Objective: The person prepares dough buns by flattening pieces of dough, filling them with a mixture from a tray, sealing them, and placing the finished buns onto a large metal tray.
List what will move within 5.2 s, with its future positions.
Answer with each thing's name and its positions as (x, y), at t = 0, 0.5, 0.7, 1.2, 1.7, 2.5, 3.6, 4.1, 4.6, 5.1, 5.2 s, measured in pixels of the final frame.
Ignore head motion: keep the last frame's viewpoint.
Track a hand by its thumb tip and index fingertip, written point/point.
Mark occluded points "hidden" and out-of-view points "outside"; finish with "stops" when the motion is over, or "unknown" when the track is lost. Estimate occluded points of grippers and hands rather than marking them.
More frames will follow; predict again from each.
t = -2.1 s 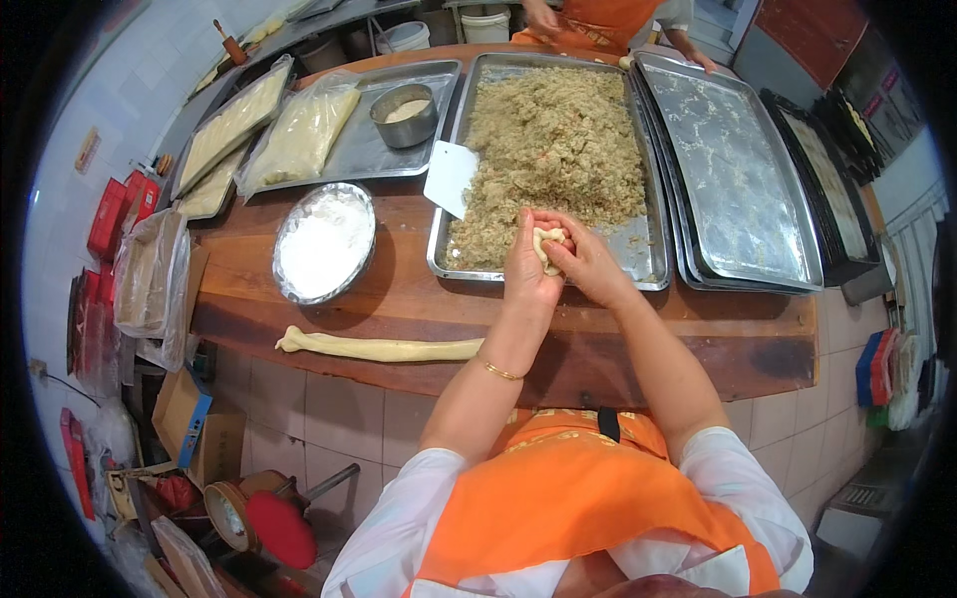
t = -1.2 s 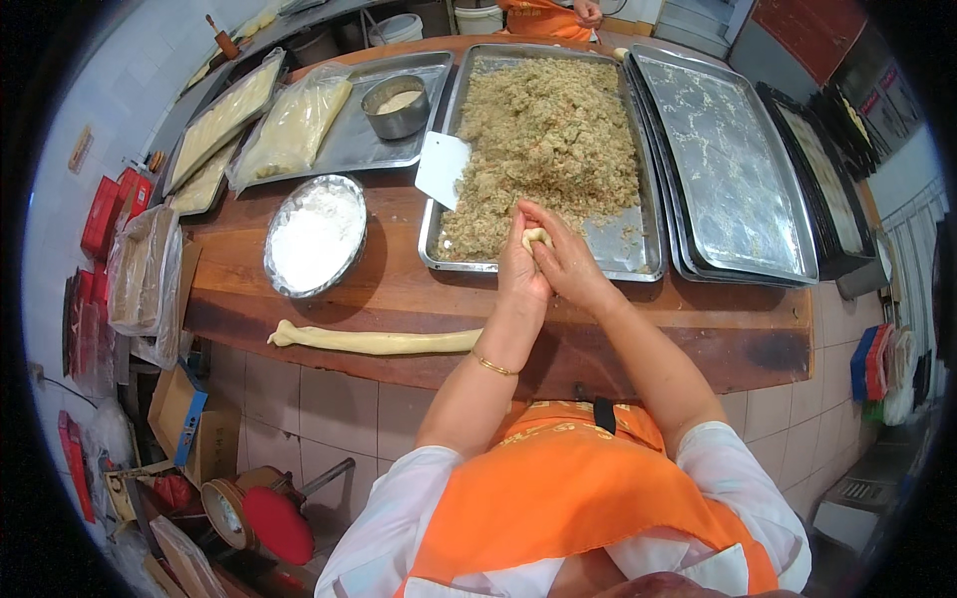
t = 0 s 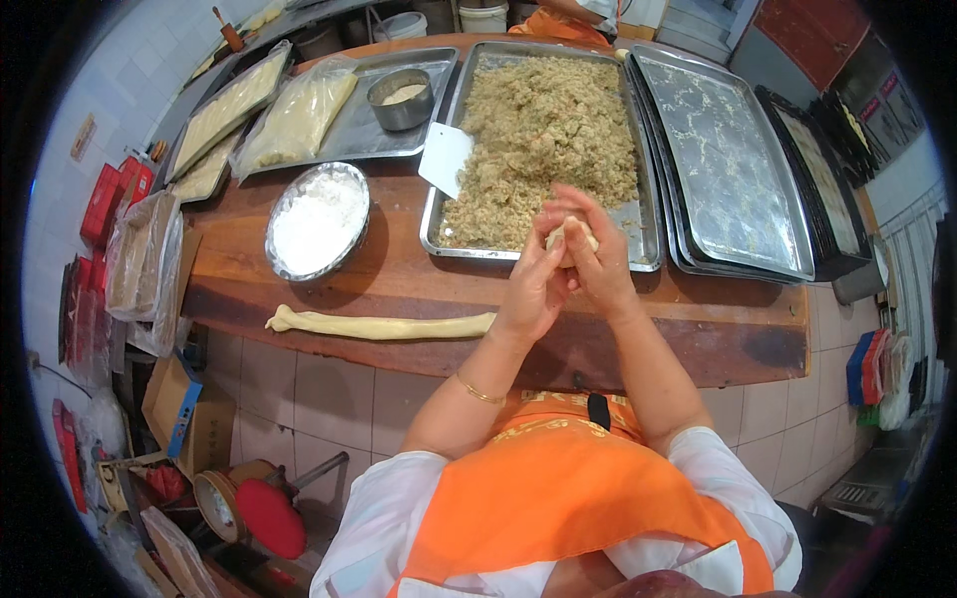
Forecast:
filled dough bun: (571, 239) (587, 244) (590, 252) (593, 254) (585, 263) (587, 264) (548, 258) (541, 258) (555, 273) (580, 322) (574, 331)
small dough scrap: hidden hidden hidden hidden hidden hidden (586, 246) (587, 254) (605, 276) (621, 298) (619, 303)
left hand: (542, 223)/(571, 221) (554, 232)/(584, 239) (561, 231)/(587, 240) (571, 235)/(596, 247) (571, 254)/(590, 253) (572, 253)/(586, 252) (530, 231)/(550, 236) (522, 235)/(553, 245) (543, 243)/(568, 254) (590, 338)/(593, 305) (580, 344)/(587, 313)
right hand: (560, 226)/(555, 201) (573, 234)/(546, 218) (578, 233)/(549, 242) (601, 224)/(557, 226) (620, 223)/(556, 215) (630, 211)/(560, 217) (573, 250)/(579, 243) (577, 259)/(579, 251) (582, 274)/(581, 266) (610, 306)/(606, 294) (609, 317)/(602, 309)

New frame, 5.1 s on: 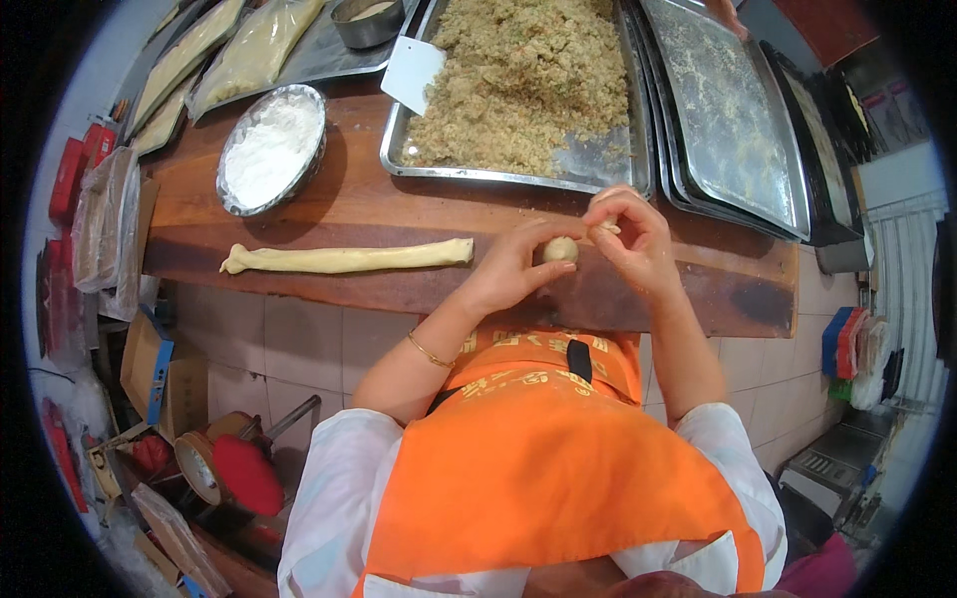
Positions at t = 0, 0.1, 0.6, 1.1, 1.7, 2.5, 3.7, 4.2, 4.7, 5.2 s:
filled dough bun: (559, 251) (550, 261) hidden hidden (544, 251) hidden (683, 264) stops
filled dough bun: hidden hidden hidden hidden hidden hidden (465, 230) (501, 273) (490, 278) (504, 298)
long dough rope: (348, 260) (348, 260) (348, 260) (348, 260) (348, 260) (345, 261) (318, 259) stops
small dough scrap: (607, 227) (604, 233) (592, 255) (592, 255) (592, 255) (592, 255) (592, 255) hidden hidden hidden
left hand: (570, 270)/(574, 234) (557, 276)/(565, 243) (582, 224)/(572, 201) (570, 232)/(574, 199) (552, 266)/(546, 224) (408, 271)/(411, 244) (425, 253)/(423, 224) (487, 260)/(489, 248) (472, 260)/(479, 246) (556, 258)/(562, 209)
right hand: (594, 235)/(591, 221) (590, 248)/(583, 239) (621, 256)/(621, 242) (630, 253)/(628, 246) (584, 278)/(590, 246) (644, 249)/(645, 231) (466, 226)/(449, 228) (566, 258)/(571, 236) (501, 276)/(493, 263) (602, 220)/(595, 206)

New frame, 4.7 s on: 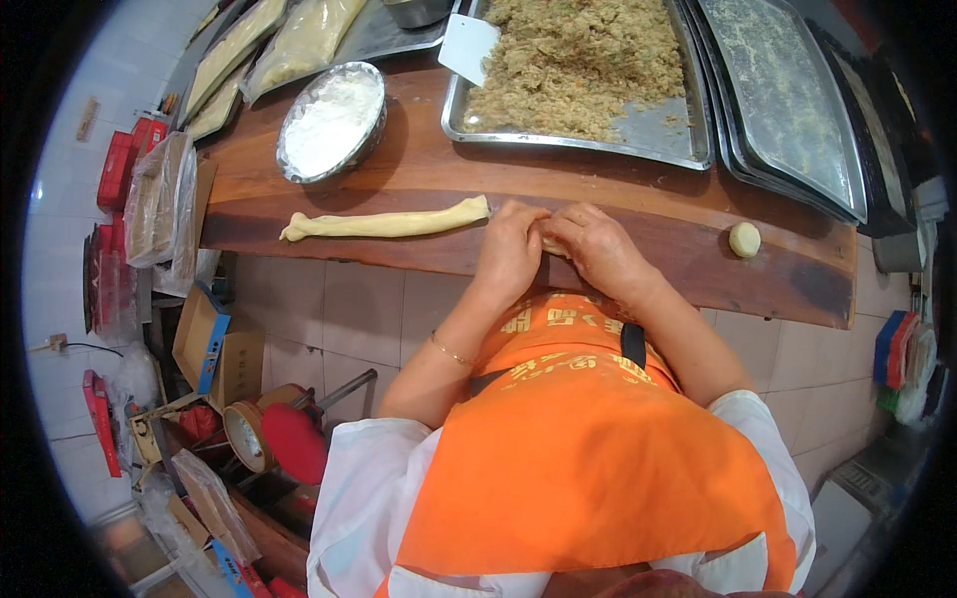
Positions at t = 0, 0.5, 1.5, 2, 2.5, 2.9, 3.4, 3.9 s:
filled dough bun: (553, 245) (567, 266) (574, 246) (562, 237) (554, 229) (551, 228) (551, 228) (544, 183)
left hand: (535, 227)/(543, 214) (619, 227)/(624, 178) (577, 258)/(580, 208) (555, 225)/(553, 213) (547, 217)/(543, 213) (546, 217)/(540, 215) (536, 213)/(535, 213) (541, 162)/(555, 156)
right hand: (564, 242)/(556, 228) (664, 188)/(656, 172) (634, 132)/(631, 115) (549, 109)/(546, 82) (525, 122)/(523, 109) (544, 59)/(545, 73) (575, 52)/(572, 78) (585, 54)/(567, 64)

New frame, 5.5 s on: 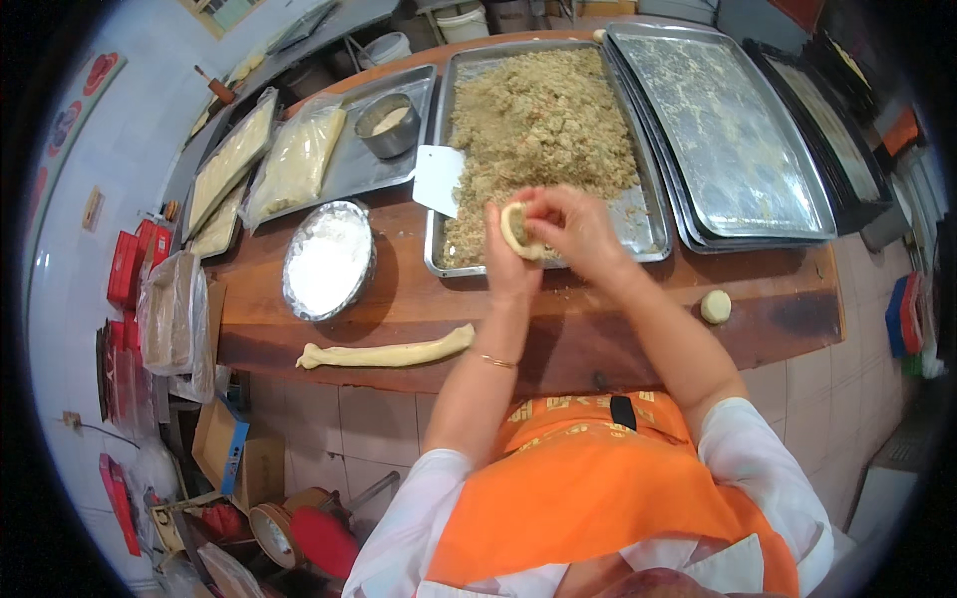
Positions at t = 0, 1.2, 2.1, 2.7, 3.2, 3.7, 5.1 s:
filled dough bun: (519, 230) (518, 221) (540, 264) (577, 269) (580, 285) (594, 299) (598, 299)
handful of crumbly filling: (525, 227) (520, 220) (540, 264) hidden hidden hidden hidden
left hand: (484, 209)/(523, 190) (497, 212)/(519, 200) (512, 227)/(538, 225) (540, 247)/(566, 229) (551, 269)/(584, 254) (554, 281)/(594, 279) (594, 297)/(602, 265)
right hand: (537, 227)/(534, 213) (556, 193)/(555, 146) (540, 279)/(513, 231) (554, 264)/(547, 210) (569, 267)/(550, 219) (586, 282)/(543, 272) (624, 261)/(563, 283)

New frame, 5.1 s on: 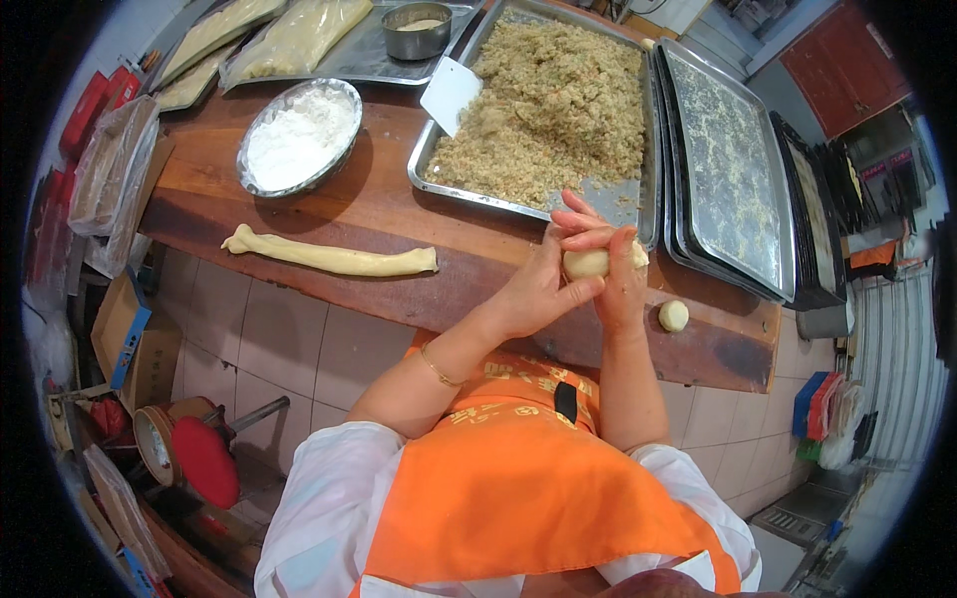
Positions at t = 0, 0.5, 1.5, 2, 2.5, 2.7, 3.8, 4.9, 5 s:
filled dough bun: (592, 262) (593, 261) (550, 247) (543, 251) (543, 272) (531, 299) hidden (562, 299) (592, 304)
small dough scrap: hidden hidden (585, 250) (570, 270) hidden hidden (566, 290) stops
left hand: (594, 257)/(599, 232) (590, 258)/(600, 241) (541, 235)/(555, 235) (522, 223)/(551, 231) (557, 276)/(561, 240) (538, 310)/(544, 273) (539, 273)/(541, 235) (539, 267)/(572, 275) (556, 276)/(583, 283)
right hand: (635, 233)/(562, 234) (648, 228)/(568, 224) (577, 251)/(585, 244) (573, 260)/(576, 255) (572, 278)/(574, 267) (551, 296)/(546, 281) (588, 296)/(586, 278) (555, 324)/(578, 272) (587, 326)/(614, 281)

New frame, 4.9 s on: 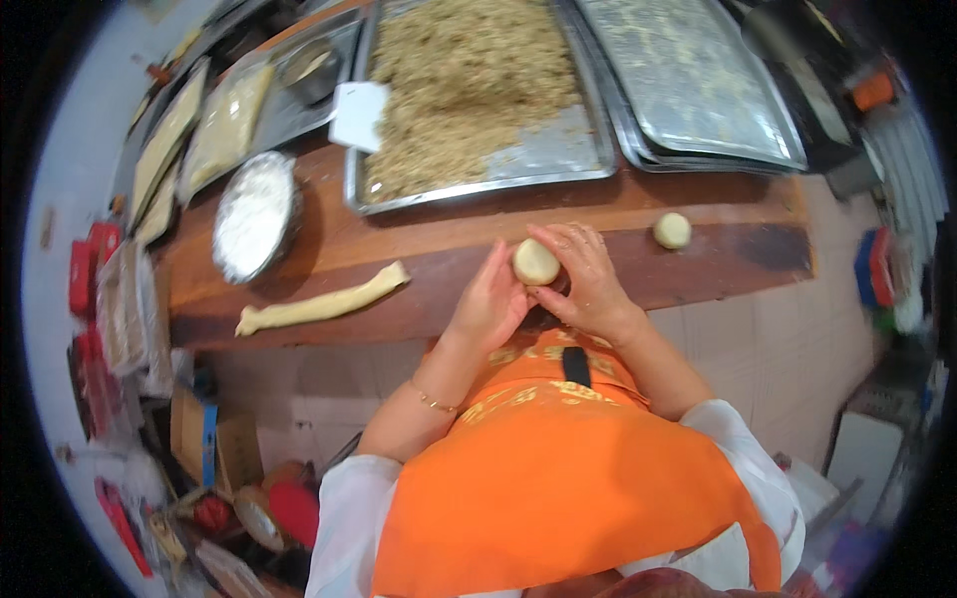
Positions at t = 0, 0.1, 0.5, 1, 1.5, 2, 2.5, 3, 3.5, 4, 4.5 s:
filled dough bun: (535, 262) (570, 254) (672, 231) stops
long dough rope: (325, 305) (325, 305) (325, 305) (323, 307) (323, 307) (353, 299) (406, 295) (408, 293) (389, 295) stops
short piece of dough: hidden hidden hidden hidden hidden hidden hidden hidden (593, 251) (551, 275) (561, 279)
left hand: (498, 240)/(539, 232) (516, 242)/(554, 237) (444, 259)/(455, 243) (384, 305)/(372, 278) (307, 319)/(302, 283) (244, 324)/(240, 304) (506, 296)/(505, 262) (500, 283)/(500, 276) (510, 268)/(508, 246) (512, 258)/(511, 245) (552, 263)/(573, 242)
right hand: (539, 289)/(536, 230) (576, 278)/(581, 223) (706, 235)/(725, 201) (493, 262)/(488, 252) (384, 308)/(372, 285) (463, 285)/(464, 274) (516, 281)/(519, 269) (513, 281)/(523, 274) (596, 243)/(580, 243) (557, 254)/(567, 251) (637, 245)/(632, 236)

